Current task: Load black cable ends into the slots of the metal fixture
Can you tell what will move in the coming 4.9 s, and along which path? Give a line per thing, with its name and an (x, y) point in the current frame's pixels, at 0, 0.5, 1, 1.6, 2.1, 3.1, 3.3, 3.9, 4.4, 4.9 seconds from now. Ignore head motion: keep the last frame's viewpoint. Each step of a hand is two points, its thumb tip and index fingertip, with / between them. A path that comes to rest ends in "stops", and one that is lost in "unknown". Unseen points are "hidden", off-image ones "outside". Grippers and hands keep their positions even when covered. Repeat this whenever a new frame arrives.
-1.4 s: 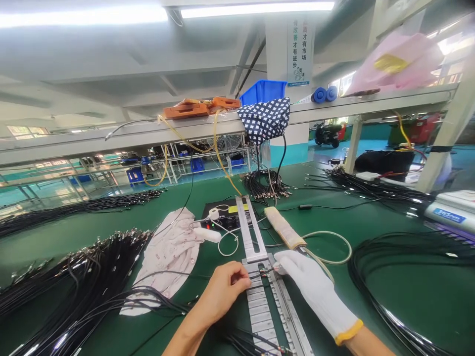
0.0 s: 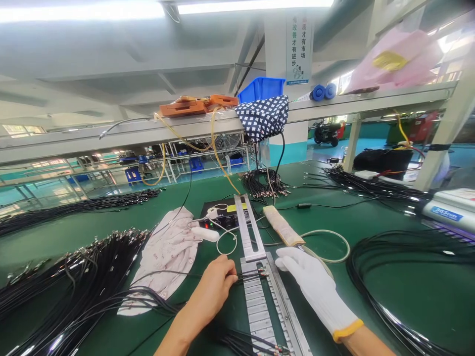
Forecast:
black cable with metal connector: hidden hidden hidden hidden hidden (255, 343) (256, 313) (251, 283) stops
left hand: (235, 277)/(234, 284) (233, 280)/(231, 287) (231, 281)/(230, 287) (235, 282)/(236, 289) (240, 284)/(239, 289) (244, 345)/(245, 341) (244, 315)/(243, 318) (245, 283)/(242, 293) (241, 282)/(239, 292) (241, 280)/(238, 293)
right hand: (284, 257)/(278, 253) (285, 255)/(278, 252) (285, 257)/(279, 254) (277, 265)/(267, 264) (268, 292)/(253, 285) (270, 293)/(252, 285) (273, 276)/(261, 270) (274, 269)/(266, 262) (280, 263)/(273, 256) (279, 263)/(271, 257)

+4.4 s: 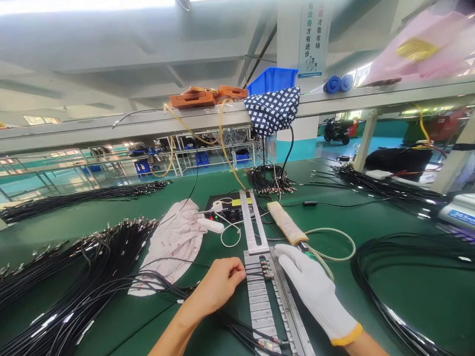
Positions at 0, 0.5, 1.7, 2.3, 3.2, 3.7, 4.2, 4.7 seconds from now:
black cable with metal connector: hidden hidden hidden hidden hidden hidden (254, 296) (253, 285)
left hand: (243, 272)/(241, 282) (244, 270)/(240, 282) (244, 277)/(244, 288) (246, 280)/(245, 285) (234, 297)/(250, 277) (239, 298)/(250, 297) (245, 294)/(244, 302) (242, 284)/(244, 292)
right hand: (283, 256)/(276, 250) (282, 257)/(274, 251) (281, 264)/(272, 257) (274, 293)/(259, 283) (268, 289)/(255, 282) (269, 289)/(256, 286) (282, 264)/(270, 259) (277, 265)/(269, 262)

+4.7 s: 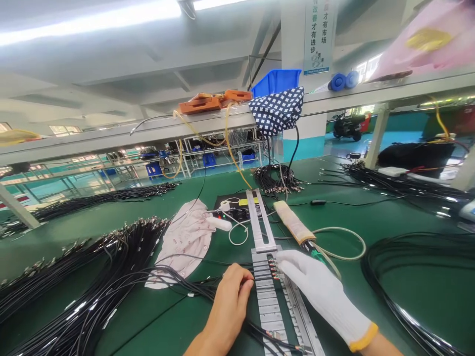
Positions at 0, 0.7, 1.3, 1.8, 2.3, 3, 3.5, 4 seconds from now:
left hand: (250, 279)/(252, 287) (251, 275)/(251, 282) (252, 280)/(252, 288) (251, 277)/(255, 285) (252, 275)/(257, 285) (253, 280)/(261, 286) (252, 301)/(262, 288) (250, 327)/(254, 324)
right hand: (284, 261)/(276, 259) (282, 266)/(274, 268) (283, 265)/(275, 259) (294, 256)/(284, 252) (289, 258)/(280, 256) (280, 286)/(267, 280) (285, 295)/(267, 287) (279, 271)/(269, 267)

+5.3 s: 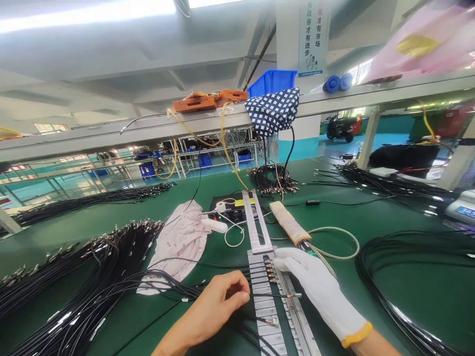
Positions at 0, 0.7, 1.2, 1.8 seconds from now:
black cable with metal connector: (257, 295) (256, 282) stops
left hand: (247, 296)/(246, 300) (247, 283)/(247, 289) (239, 279)/(238, 293) (238, 285)/(237, 296)

